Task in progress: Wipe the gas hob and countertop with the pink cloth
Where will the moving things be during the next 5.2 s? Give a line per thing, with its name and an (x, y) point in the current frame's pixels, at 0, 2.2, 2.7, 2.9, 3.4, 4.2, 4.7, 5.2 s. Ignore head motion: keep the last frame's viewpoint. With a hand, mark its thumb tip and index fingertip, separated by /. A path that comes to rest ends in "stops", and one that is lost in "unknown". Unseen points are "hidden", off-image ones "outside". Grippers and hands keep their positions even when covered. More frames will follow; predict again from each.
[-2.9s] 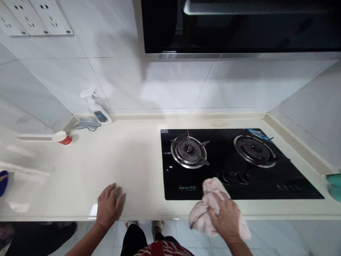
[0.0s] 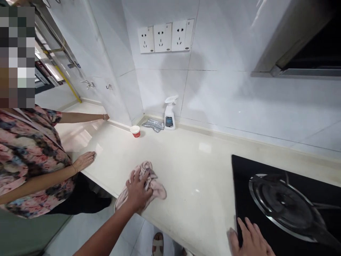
pink cloth: (143, 185) (155, 216) (132, 194) (148, 203) (210, 244) (163, 205) (187, 227) (187, 220)
left hand: (149, 188)/(149, 174) (152, 230)/(154, 228) (131, 202)/(137, 200) (149, 215)/(157, 213) outside (156, 202)/(165, 195) (170, 234)/(175, 211) (165, 213)/(169, 205)
right hand: (234, 232)/(238, 218) (236, 234)/(241, 220) (236, 232)/(240, 219) (236, 231)/(240, 219) (238, 231)/(241, 220) outside outside/(187, 232) (165, 233)/(166, 216)

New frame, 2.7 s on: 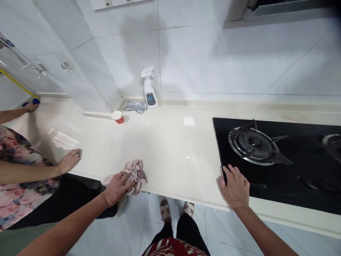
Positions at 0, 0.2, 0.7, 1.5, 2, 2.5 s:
pink cloth: (129, 178) (147, 180) (204, 192) (160, 176) (185, 186) (183, 182)
left hand: (130, 185)/(136, 182) (150, 190)/(157, 186) (214, 209)/(218, 205) (153, 176)/(161, 168) (172, 196)/(172, 178) (164, 183)/(166, 175)
right hand: (222, 177)/(224, 167) (222, 176)/(223, 167) (223, 176)/(224, 168) (251, 199)/(244, 192) (184, 209)/(185, 190) (167, 198)/(165, 185)

